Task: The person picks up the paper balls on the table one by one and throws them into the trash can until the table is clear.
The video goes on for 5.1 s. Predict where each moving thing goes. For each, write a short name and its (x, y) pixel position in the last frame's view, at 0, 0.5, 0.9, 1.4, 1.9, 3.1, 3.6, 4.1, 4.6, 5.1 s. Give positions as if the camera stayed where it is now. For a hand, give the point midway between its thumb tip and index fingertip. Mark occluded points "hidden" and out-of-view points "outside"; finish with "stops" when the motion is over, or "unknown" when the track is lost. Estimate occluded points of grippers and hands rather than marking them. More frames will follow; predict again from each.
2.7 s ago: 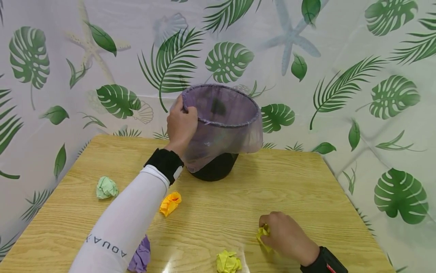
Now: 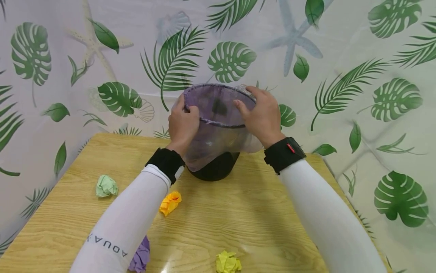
orange paper ball: (170, 203) (170, 203) (170, 203) (170, 203) (170, 203) (170, 203) (170, 203) (179, 197) (185, 188) (201, 164)
left hand: (196, 103) (196, 103) (196, 103) (197, 103) (198, 103) (188, 162) (191, 192) (185, 195) (194, 188) (212, 168)
right hand: (246, 99) (260, 105) (259, 108) (260, 110) (258, 112) (256, 118) stops

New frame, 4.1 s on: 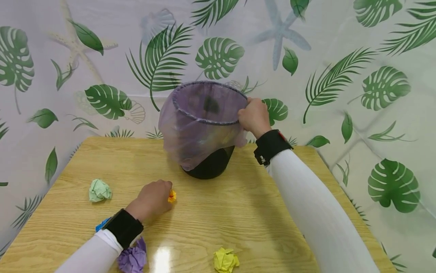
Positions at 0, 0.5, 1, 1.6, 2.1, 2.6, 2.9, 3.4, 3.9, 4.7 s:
orange paper ball: (172, 197) (177, 187) (189, 163) (205, 120) (213, 98) (211, 97) hidden hidden hidden hidden
left hand: (180, 195) (187, 188) (204, 167) (216, 123) (224, 103) (221, 102) (220, 102) (220, 106) (202, 113) (183, 160)

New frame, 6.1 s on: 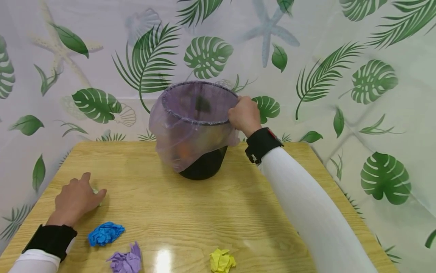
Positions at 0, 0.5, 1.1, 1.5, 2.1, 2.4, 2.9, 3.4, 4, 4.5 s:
light green paper ball: (95, 193) (95, 206) (108, 173) (122, 139) (157, 94) (177, 91) (189, 95) hidden hidden hidden
left hand: (112, 181) (110, 190) (128, 173) (147, 141) (178, 100) (194, 97) (205, 102) (210, 102) (197, 108) (174, 120)

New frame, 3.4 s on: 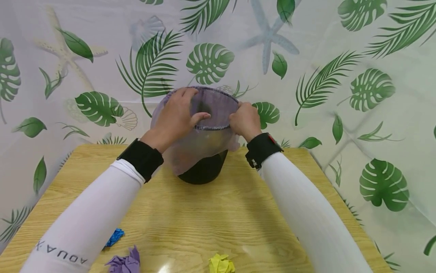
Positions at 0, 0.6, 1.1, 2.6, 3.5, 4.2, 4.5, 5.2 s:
blue paper ball: (114, 237) (114, 237) (114, 237) (114, 237) (111, 228) (135, 191) (145, 174) (167, 132)
left hand: (211, 107) (198, 113) (175, 123) (138, 211) (127, 223) (152, 187) (161, 170) (182, 131)

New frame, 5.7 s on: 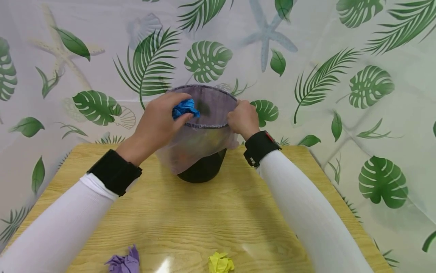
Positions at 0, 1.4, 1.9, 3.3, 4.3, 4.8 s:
purple paper ball: (124, 262) (124, 262) (124, 262) (124, 262) (133, 262) (149, 215)
left hand: (200, 110) (209, 111) (197, 128) (160, 241) (152, 260) (167, 212)

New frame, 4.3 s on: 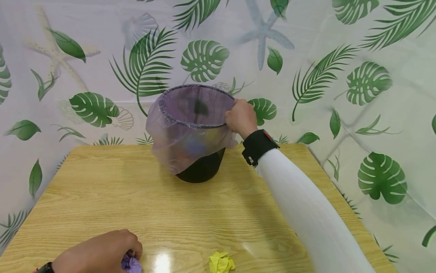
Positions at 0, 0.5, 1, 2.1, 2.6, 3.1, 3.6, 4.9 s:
purple paper ball: (131, 263) (147, 216) (160, 179) (189, 114) (197, 104) hidden hidden hidden
left hand: (151, 262) (165, 213) (178, 177) (200, 116) (206, 106) (208, 105) (182, 98) (177, 106)
right hand: (238, 117) (238, 117) (237, 117) (237, 117) (237, 116) (237, 117) (237, 117) (236, 105)

